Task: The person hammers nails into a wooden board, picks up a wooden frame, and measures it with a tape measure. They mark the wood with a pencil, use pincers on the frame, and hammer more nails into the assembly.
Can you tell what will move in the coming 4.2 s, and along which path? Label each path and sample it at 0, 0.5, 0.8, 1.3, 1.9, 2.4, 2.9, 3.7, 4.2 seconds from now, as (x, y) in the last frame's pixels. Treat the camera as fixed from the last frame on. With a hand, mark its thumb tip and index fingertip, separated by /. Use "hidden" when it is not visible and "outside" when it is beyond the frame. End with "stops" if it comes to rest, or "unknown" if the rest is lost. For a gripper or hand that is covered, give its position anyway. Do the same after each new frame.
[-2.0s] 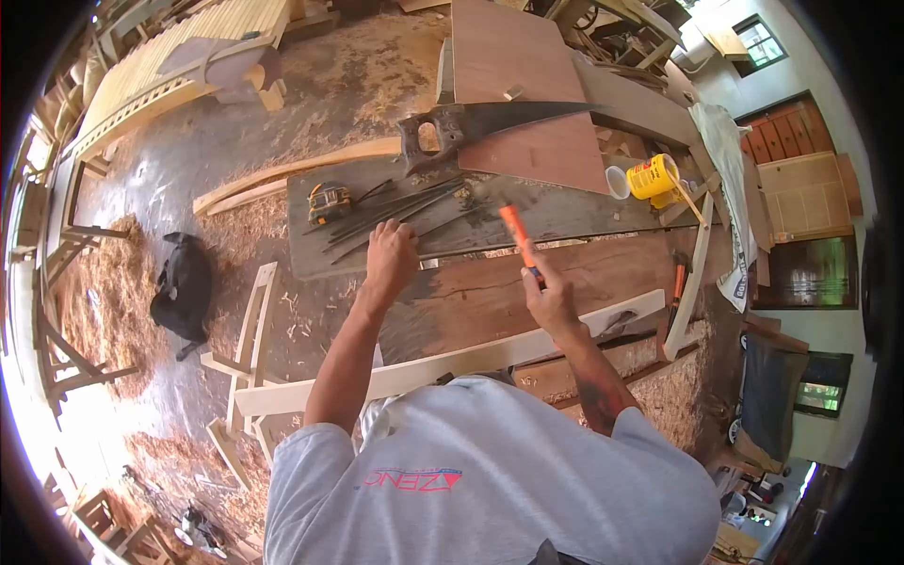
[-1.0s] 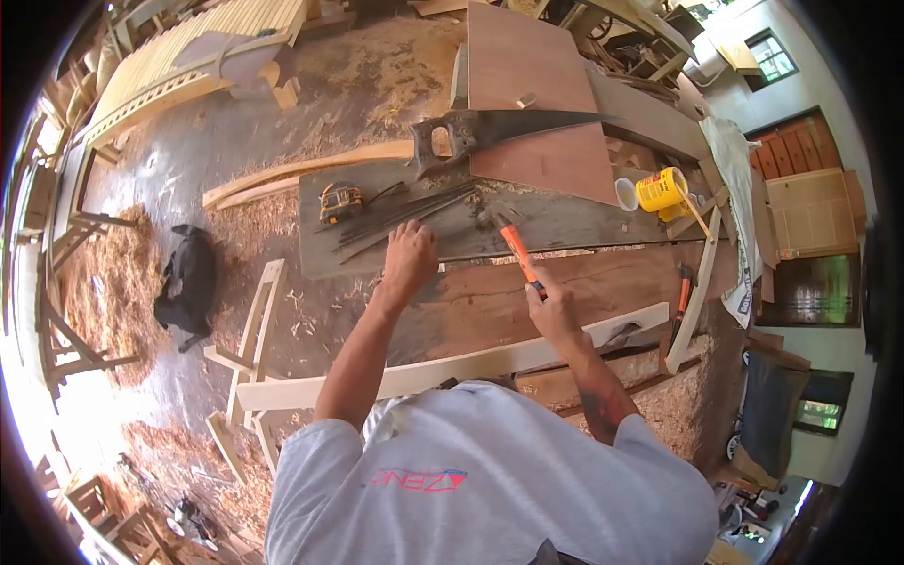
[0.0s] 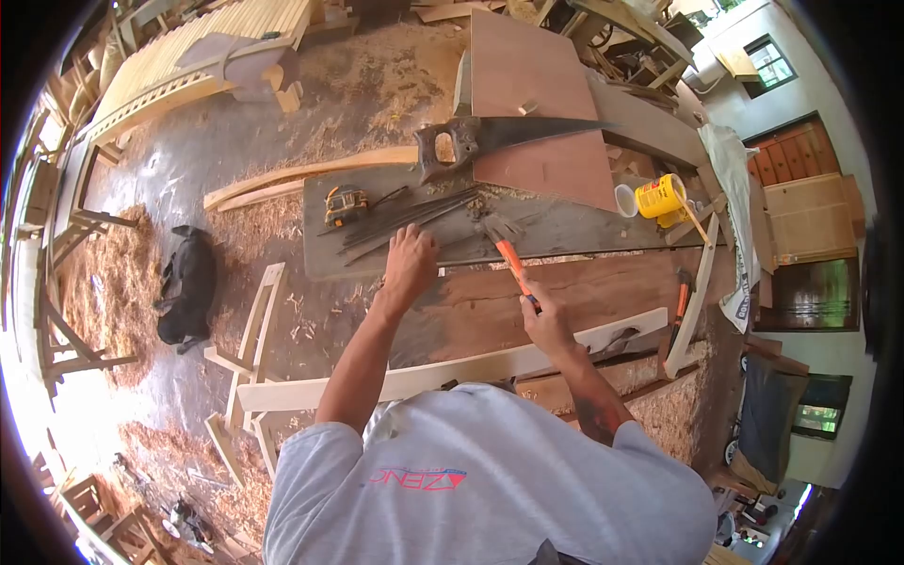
claw hammer with orange and blue handle: (525, 285) (539, 282) (537, 279) (538, 283) (539, 280) (544, 290) (542, 281) (533, 285) (524, 291)

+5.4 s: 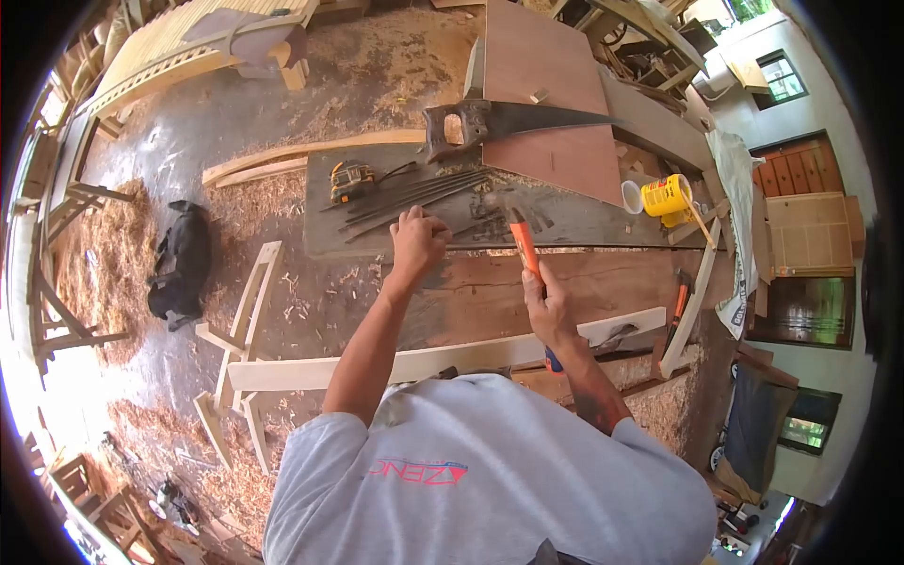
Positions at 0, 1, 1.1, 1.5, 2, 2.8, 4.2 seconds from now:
claw hammer with orange and blue handle: (533, 274) (533, 277) (540, 273) (526, 276) (524, 283) stops

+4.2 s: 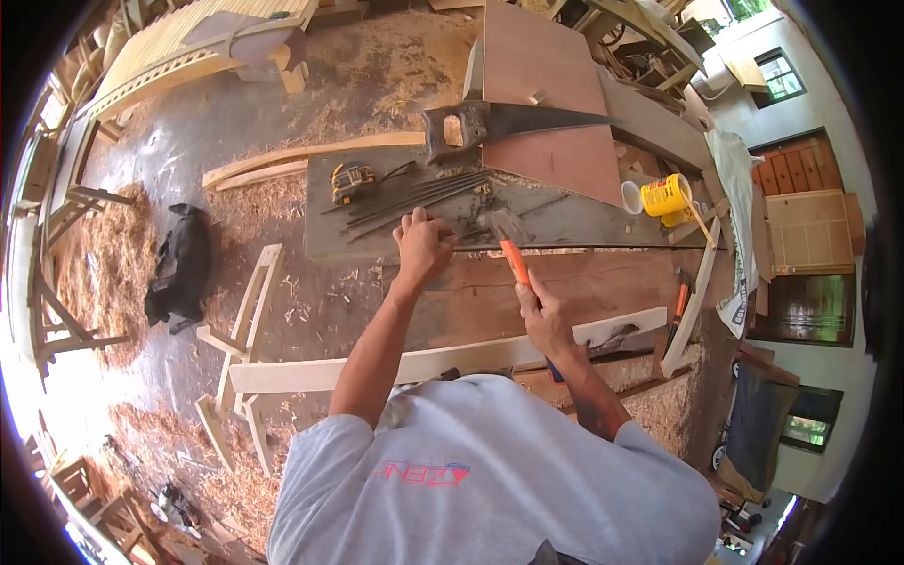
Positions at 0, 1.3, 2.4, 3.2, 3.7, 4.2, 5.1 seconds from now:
claw hammer with orange and blue handle: (524, 285) (536, 285) (569, 270) (585, 304) (576, 292) (532, 283) (518, 281)
thin dark metal rod: hidden hidden hidden hidden (419, 194) (434, 242) (435, 242)
left hand: (451, 240)/(450, 235) (453, 232)/(449, 225) (453, 228)/(451, 226) (461, 203)/(459, 194) (392, 214)/(390, 210) (393, 260)/(395, 257) (391, 262)/(393, 258)
right hand: (520, 284)/(524, 265) (533, 282)/(534, 271) (566, 255)/(562, 259) (587, 293)/(575, 300) (578, 281)/(566, 291) (536, 279)/(521, 280) (514, 275)/(509, 282)

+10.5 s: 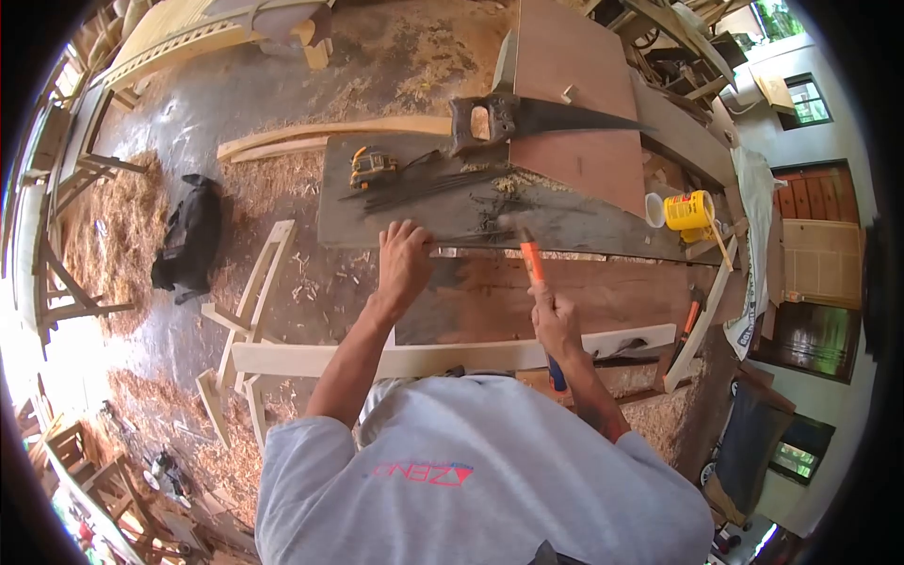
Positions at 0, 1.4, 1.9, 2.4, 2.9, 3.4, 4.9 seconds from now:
claw hammer with orange and blue handle: (540, 291) (537, 292) (538, 283) (527, 285) (534, 289) (526, 288) (515, 287)
left hand: (429, 242)/(431, 238) (429, 235)/(429, 234) (432, 224)/(434, 220) (430, 223)/(431, 217) (431, 228)/(433, 222) (436, 229)/(433, 221) (446, 234)/(436, 229)
right hand: (538, 281)/(527, 296) (533, 281)/(522, 294) (542, 271)/(528, 290) (523, 274)/(518, 288) (533, 283)/(523, 300) (524, 283)/(518, 296) (511, 278)/(511, 289)

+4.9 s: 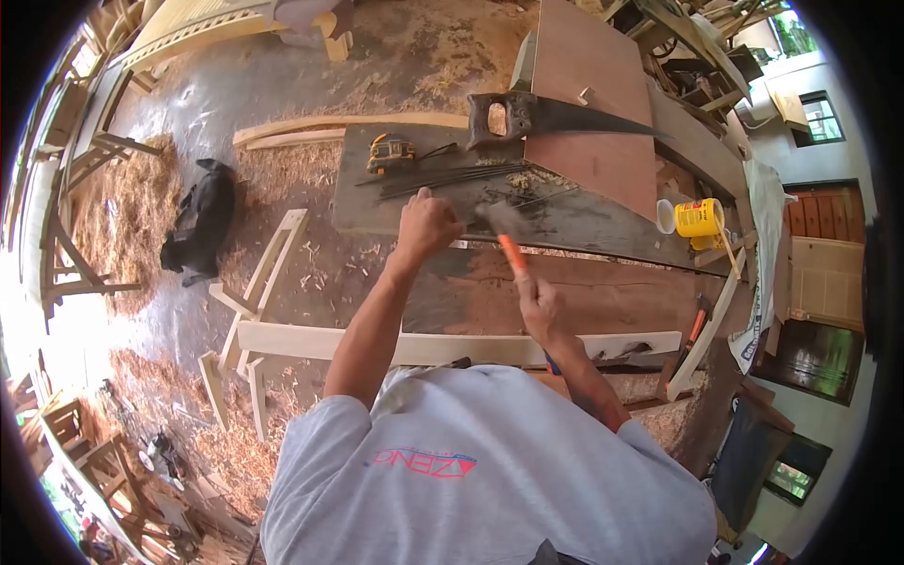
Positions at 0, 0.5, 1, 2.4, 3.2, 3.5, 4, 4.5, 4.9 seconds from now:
claw hammer with orange and blue handle: (524, 281) (537, 270) (516, 275) (518, 276) (545, 292) (545, 291) (529, 273) (568, 274) (566, 283)
thin dark metal rod: (476, 223) (478, 211) (465, 214) (460, 214) (469, 221) (472, 224) (473, 221) (484, 224) (471, 221)
left hand: (459, 225)/(449, 220) (450, 217)/(452, 215) (450, 217)/(446, 210) (445, 214)/(443, 209) (463, 236)/(462, 229) (453, 220)/(448, 216) (449, 215)/(446, 209) (454, 225)/(455, 217) (435, 211)/(438, 208)
right hand: (521, 270)/(520, 283) (539, 259)/(526, 276) (513, 261)/(512, 275) (514, 262)/(512, 278) (547, 275)/(532, 294) (546, 278)/(532, 297) (528, 257)/(516, 280) (574, 252)/(554, 274) (569, 262)/(551, 282)

